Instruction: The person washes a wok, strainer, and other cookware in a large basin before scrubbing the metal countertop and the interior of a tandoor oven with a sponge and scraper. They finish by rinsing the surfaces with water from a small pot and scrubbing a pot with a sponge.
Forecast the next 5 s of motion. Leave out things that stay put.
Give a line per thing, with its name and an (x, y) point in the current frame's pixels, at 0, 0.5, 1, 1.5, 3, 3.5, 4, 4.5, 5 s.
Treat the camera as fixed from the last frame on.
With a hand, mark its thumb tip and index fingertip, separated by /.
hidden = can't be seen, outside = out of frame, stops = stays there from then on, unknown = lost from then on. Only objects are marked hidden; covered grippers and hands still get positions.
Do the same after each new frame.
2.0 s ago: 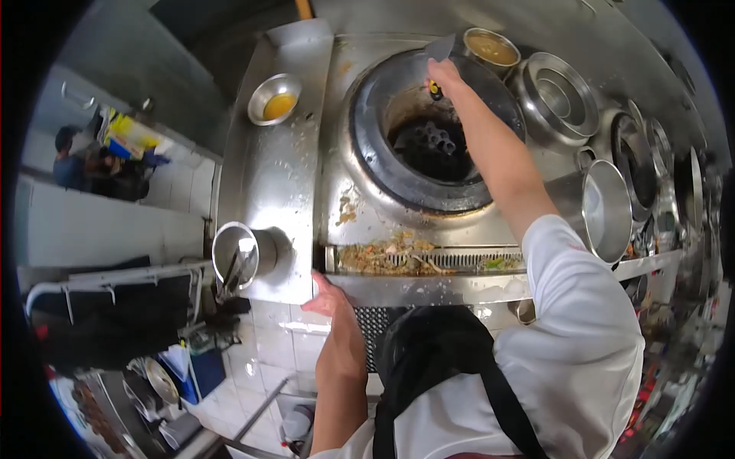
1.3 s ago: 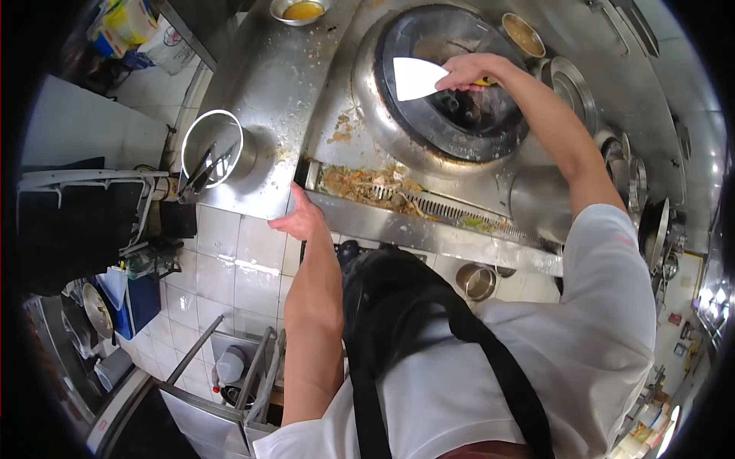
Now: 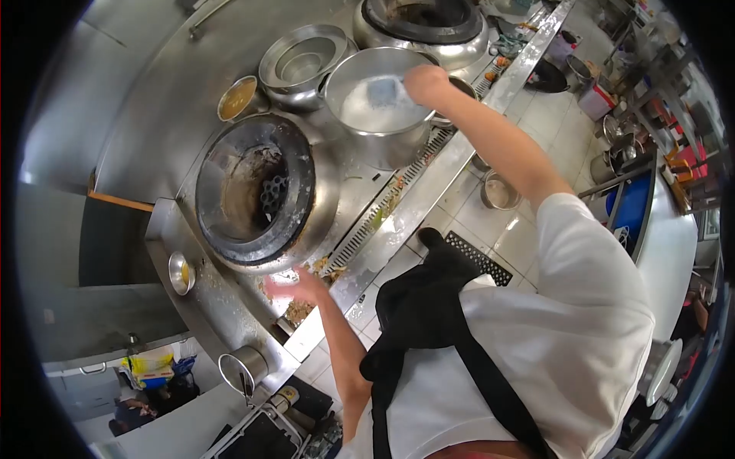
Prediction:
blue scouring sponge: hidden (377, 110) (406, 59) (423, 59) (374, 104) (259, 282) (257, 286) (277, 281) (264, 287)
left hand: (292, 273)/(266, 280) (351, 172)/(345, 162) (357, 109)/(354, 112) (384, 114)/(383, 112) (286, 300)/(274, 305) (271, 350)/(283, 382) (268, 353)/(270, 375) stops
right hand: (401, 89)/(407, 78) (393, 112)/(380, 109) (423, 72)/(411, 55) (434, 74)/(428, 56) (377, 109)/(363, 98) (269, 273)/(258, 282) (243, 276)/(243, 278) (266, 277)/(265, 278) (267, 281)/(263, 286)

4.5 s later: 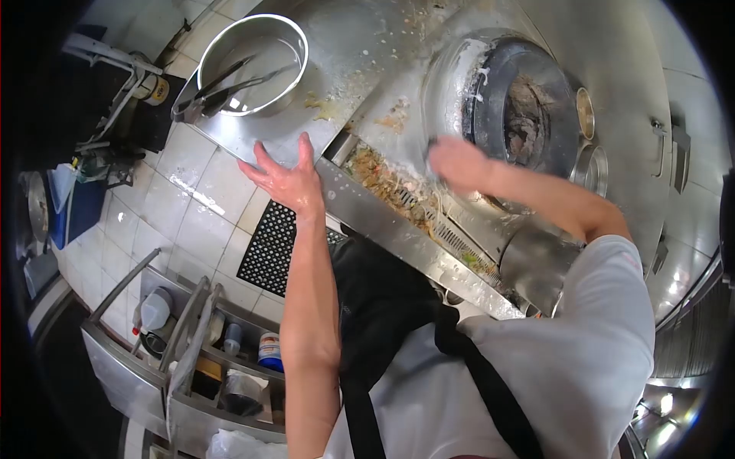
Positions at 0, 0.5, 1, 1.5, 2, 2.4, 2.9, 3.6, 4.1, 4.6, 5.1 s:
blue scouring sponge: (436, 158) (438, 144) (448, 71) (439, 70) (455, 184) (523, 244) (510, 231) (491, 208) (497, 221) (504, 222) (504, 220)
left hand: (307, 139)/(255, 144) (301, 139)/(251, 145) (304, 134)/(259, 139) (306, 134)/(260, 140) (305, 141)/(255, 144) (310, 151)/(253, 146) (315, 153)/(270, 149) (336, 193)/(340, 154) (329, 193)/(345, 164) (335, 192)/(352, 163) (338, 195)/(356, 167)
right hand: (443, 142)/(438, 136) (451, 157)/(441, 145) (457, 80)/(453, 77) (438, 68)/(439, 67) (460, 203)/(449, 191) (511, 253)/(511, 244) (513, 227)/(502, 229) (507, 222)/(495, 220) (512, 228)/(501, 223) (518, 230)/(509, 229) (518, 227)/(507, 228)

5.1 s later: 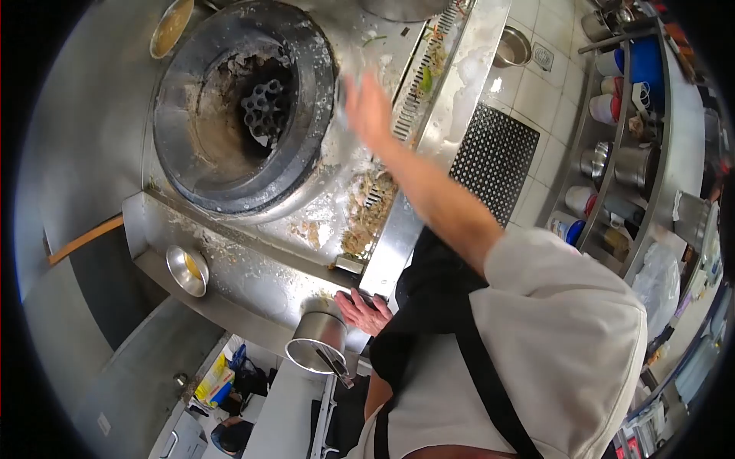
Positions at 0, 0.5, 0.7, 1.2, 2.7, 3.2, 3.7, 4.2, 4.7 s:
blue scouring sponge: (347, 99) (355, 101) (352, 131) (361, 41) outside (338, 14) (332, 179) (288, 212) (265, 233)
left hand: (375, 296)/(351, 289) (375, 296)/(352, 288) (374, 297)/(352, 290) (374, 298)/(351, 291) (367, 292)/(342, 285) (367, 294)/(342, 288) (369, 300)/(342, 296) (362, 310)/(335, 308) (322, 288)/(294, 299)
right hand: (346, 77)/(357, 78) (352, 88)/(360, 90) (351, 96)/(360, 98) (356, 54)/(369, 41) outside (329, 23)/(344, 16) (345, 153)/(368, 148) (305, 221)/(292, 226) (265, 234)/(262, 234)

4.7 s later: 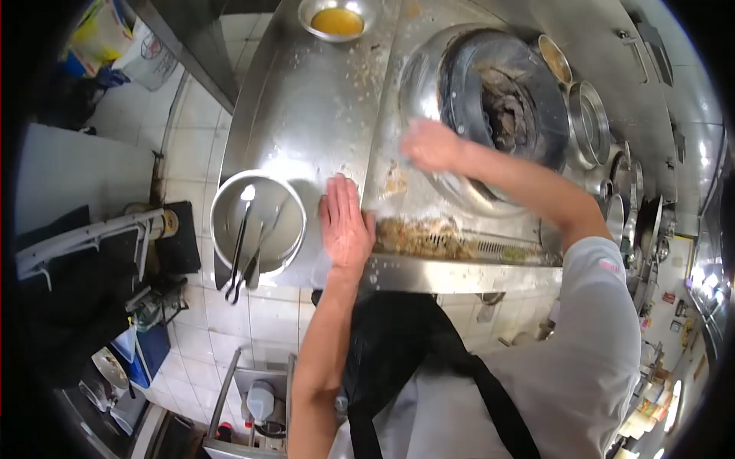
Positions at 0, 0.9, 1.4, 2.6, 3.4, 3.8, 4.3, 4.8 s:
blue scouring sponge: (413, 140) (404, 68) (408, 134) (387, 128) (414, 171) (452, 28) (525, 38) (452, 202)
left hand: (371, 218)/(351, 183) (377, 151)/(363, 122) (372, 159)/(361, 129) (387, 284)/(388, 258) (389, 293)/(386, 262) (400, 291)/(398, 251) (403, 289)/(399, 248) (406, 297)/(403, 261)
right hand: (414, 140)/(409, 135) (424, 58)/(428, 59) (424, 135)/(426, 128) (407, 150)/(406, 143) (427, 188)/(417, 175) (449, 38)/(445, 39) (500, 24)/(505, 26) (470, 229)/(472, 223)

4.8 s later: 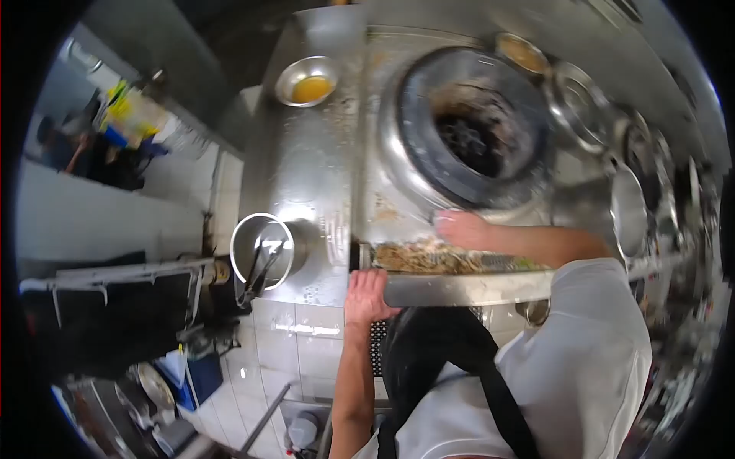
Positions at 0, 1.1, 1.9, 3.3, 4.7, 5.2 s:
blue scouring sponge: (441, 219) (536, 77) (554, 192) (554, 192) (560, 185) (649, 200)
steel pot of orange-brown broth: (520, 56) (520, 56) (520, 56) (538, 31) (284, 146) (284, 146)
left hand: (396, 310)/(385, 275) (411, 302)/(400, 266) (426, 305)/(409, 264) (410, 305)/(397, 270) (387, 315)/(374, 304) (385, 286)/(360, 274)
right hand: (458, 240)/(461, 235) (538, 76)/(538, 83) (578, 135)/(576, 135) (567, 32)/(569, 32) (552, 197)/(566, 182) (638, 210)/(650, 200)

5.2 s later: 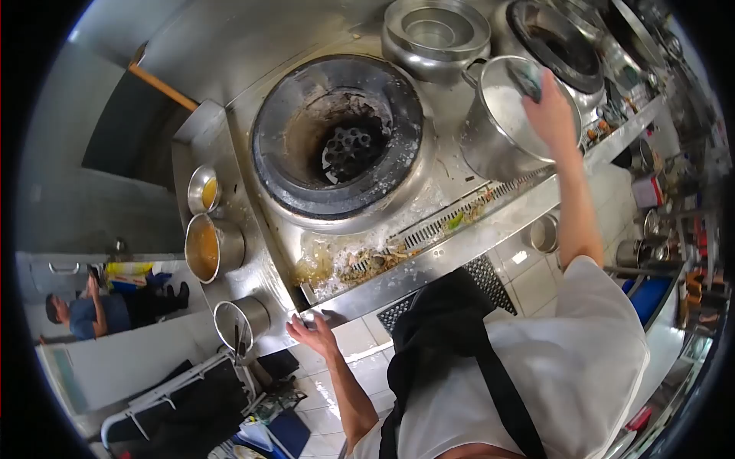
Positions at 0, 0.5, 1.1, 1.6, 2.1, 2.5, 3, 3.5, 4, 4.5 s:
blue scouring sponge: (526, 80) (498, 74) (288, 64) (370, 52) (242, 177) (244, 188) (240, 162) (378, 54) (249, 111) (260, 215)
left hand: (316, 314)/(294, 313) (289, 282)/(263, 272) (284, 273)/(259, 266) (282, 269)/(258, 262) (279, 276)/(256, 269) unknown
right hand: (522, 102)/(533, 78) (505, 73)/(489, 62) (289, 65)/(291, 64) (363, 54)/(374, 53) (245, 166)/(248, 162) (249, 174)/(246, 174) (246, 152)/(247, 150) (376, 61)/(384, 60) (257, 114)/(263, 112) (262, 205)/(263, 202)

